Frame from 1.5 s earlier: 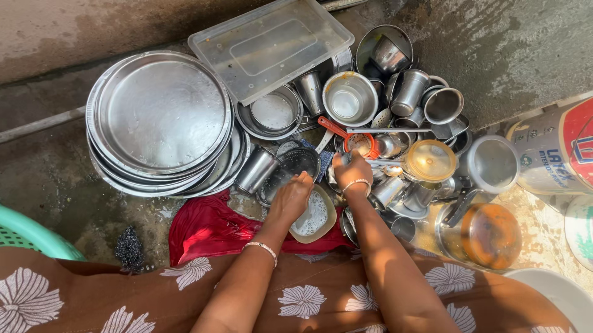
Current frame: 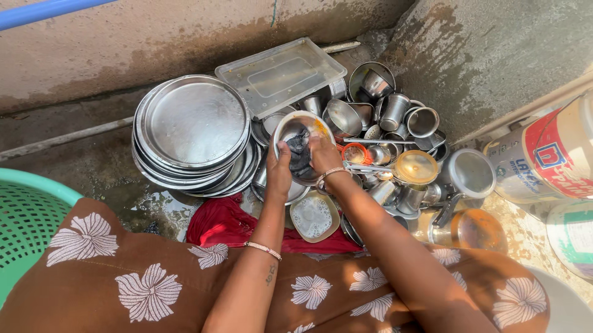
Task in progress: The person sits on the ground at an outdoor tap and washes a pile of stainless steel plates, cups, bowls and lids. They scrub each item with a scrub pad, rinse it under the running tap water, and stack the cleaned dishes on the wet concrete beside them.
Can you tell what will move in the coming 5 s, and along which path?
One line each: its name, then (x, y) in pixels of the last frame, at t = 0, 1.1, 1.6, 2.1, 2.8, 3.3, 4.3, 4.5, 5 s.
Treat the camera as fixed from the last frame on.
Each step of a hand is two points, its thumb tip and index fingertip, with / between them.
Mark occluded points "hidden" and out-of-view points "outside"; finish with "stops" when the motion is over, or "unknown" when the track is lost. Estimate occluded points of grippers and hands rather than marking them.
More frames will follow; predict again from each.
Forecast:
wide-rimmed steel bowl: (303, 143) (310, 152) (296, 164) (312, 167) (298, 156) (314, 168) (312, 161) (314, 161) (295, 183)
dark scrub pad: (298, 150) (296, 167) (311, 173) (311, 162) (348, 124) (331, 129) hidden hidden hidden
left hand: (283, 142)/(284, 127) (281, 137)/(285, 128) (282, 144)/(287, 138) (292, 146)/(298, 139) (260, 144)/(273, 146) (307, 139)/(305, 151) (309, 151)/(307, 164) (318, 164)/(313, 170) (315, 202)/(309, 189)
right hand: (308, 131)/(304, 136) (306, 183)/(294, 164) (313, 190)/(296, 177) (314, 201)/(296, 163) (330, 124)/(333, 122) (322, 124)/(316, 126) (327, 145)/(315, 143) (321, 154)/(312, 160) (328, 142)/(336, 131)

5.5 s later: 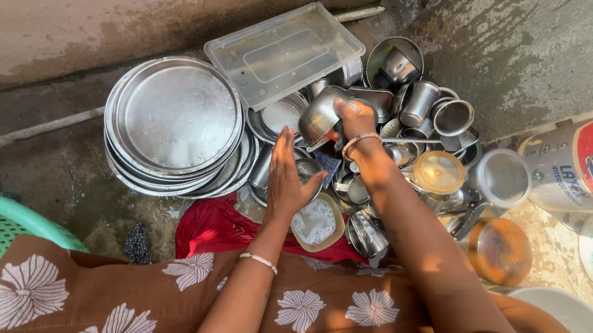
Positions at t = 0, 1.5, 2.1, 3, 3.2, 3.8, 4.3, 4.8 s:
deep steel bowl: (323, 117) (275, 156) (294, 162) (292, 182) (296, 165) (299, 177) (305, 167) (301, 170)
dark scrub pad: hidden (312, 212) (288, 163) (302, 178) (305, 166) (307, 177) (322, 159) (311, 157)
left hand: (316, 170)/(288, 134) (251, 155)/(241, 145) (261, 147)/(266, 131) (276, 144)/(287, 134) (272, 142)/(276, 127) (279, 147)/(285, 134) (275, 151)/(278, 132) (277, 153)/(282, 136)
right hand: (339, 105)/(340, 108) (316, 215)/(317, 208) (310, 154)/(306, 143) (310, 203)/(287, 192) (311, 194)/(290, 181) (307, 204)/(290, 190) (320, 195)/(299, 181) (314, 194)/(293, 169)

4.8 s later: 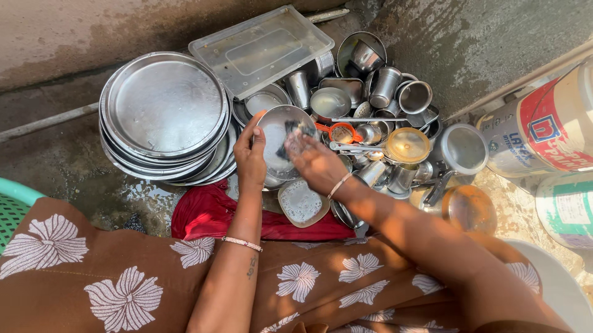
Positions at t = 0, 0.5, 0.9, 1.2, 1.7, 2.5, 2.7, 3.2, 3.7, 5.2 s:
deep steel bowl: (285, 141) (282, 133) (278, 141) (286, 137) (294, 146) (290, 137) (283, 126) (270, 137) (288, 149) (286, 165)
small steel bowl: (330, 104) (330, 104) (330, 104) (330, 104) (330, 104) (330, 104) (330, 104) (330, 104) (330, 104) (275, 143)
dark scrub pad: (294, 136) (282, 147) (283, 133) (287, 140) (283, 134) (337, 108) (302, 146) (305, 174) (308, 192) (285, 128)
left hand: (263, 132)/(266, 119) (253, 128)/(256, 114) (254, 126)/(259, 112) (266, 126)/(268, 112) (269, 127)/(273, 114) (252, 130)/(273, 126) (251, 129)/(264, 124) (255, 121)/(274, 126) (306, 148)/(297, 153) (253, 131)/(259, 119)
right hand: (299, 170)/(278, 147) (286, 177)/(275, 149) (273, 167)/(273, 152) (279, 158)/(276, 141) (282, 159)/(274, 145) (321, 106)/(314, 117) (301, 131)/(298, 109) (301, 133)/(290, 117) (309, 150)/(295, 170) (280, 152)/(276, 118)

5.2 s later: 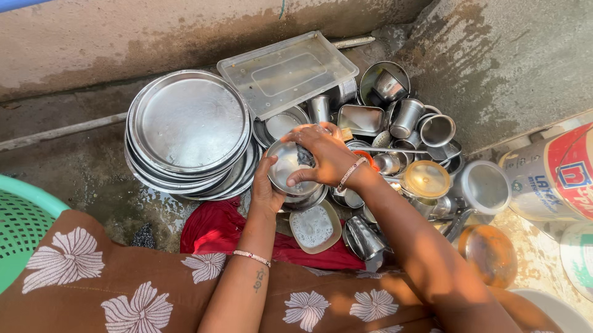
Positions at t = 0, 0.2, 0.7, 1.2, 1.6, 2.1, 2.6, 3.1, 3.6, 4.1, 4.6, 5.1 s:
small steel bowl: (293, 166) (297, 162) (309, 173) (305, 168) (304, 164) (308, 178) (297, 173) (295, 162) (308, 180) (305, 173) (314, 165) (309, 171)
dark scrub pad: (305, 154) (300, 157) (299, 188) (289, 183) (297, 180) (302, 171) (294, 180) (287, 160) (307, 151) (322, 144) (334, 138) (339, 203)
left hand: (272, 154)/(279, 142) (277, 150)/(278, 135) (290, 150)/(297, 140) (278, 150)/(279, 138) (271, 148)/(276, 136) (291, 153)/(300, 145) (273, 146)/(292, 145) (264, 153)/(280, 157) (295, 148)/(296, 168) (286, 145)/(287, 176) (289, 138)/(288, 170) (317, 158)/(308, 170)
right hand: (298, 178)/(297, 144) (309, 148)/(307, 131) (300, 195)/(292, 185) (305, 187)/(298, 175) (303, 196)/(298, 184) (302, 206)/(284, 180) (284, 195)/(299, 174) (292, 169)/(289, 148) (318, 142)/(319, 156) (318, 139)/(318, 154) (327, 134)/(316, 137) (322, 191)/(321, 201)

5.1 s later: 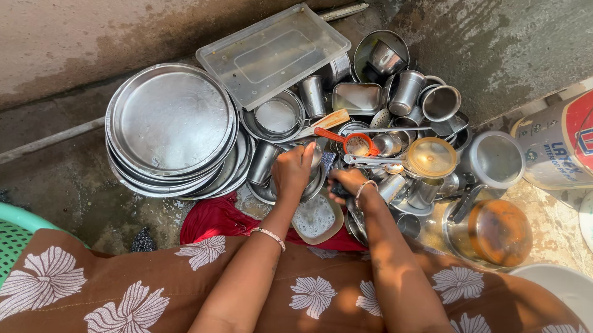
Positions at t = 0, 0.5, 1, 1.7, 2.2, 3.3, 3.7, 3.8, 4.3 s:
dark scrub pad: (340, 190) (316, 211) stops
left hand: (312, 145)/(304, 158) (301, 139)/(299, 140) (305, 102)/(311, 111) (296, 39)/(303, 40) (330, 64)/(330, 75) (321, 79)/(322, 71) (315, 96)/(317, 96) (314, 81)/(315, 82) (352, 133)/(340, 125)
right hand: (322, 178)/(322, 187) (339, 121)/(347, 123) outside (322, 9)/(317, 31) (296, 73)/(293, 62) (300, 67)/(298, 72) (309, 59)/(309, 74) (318, 62)/(318, 75) (403, 223)/(379, 222)

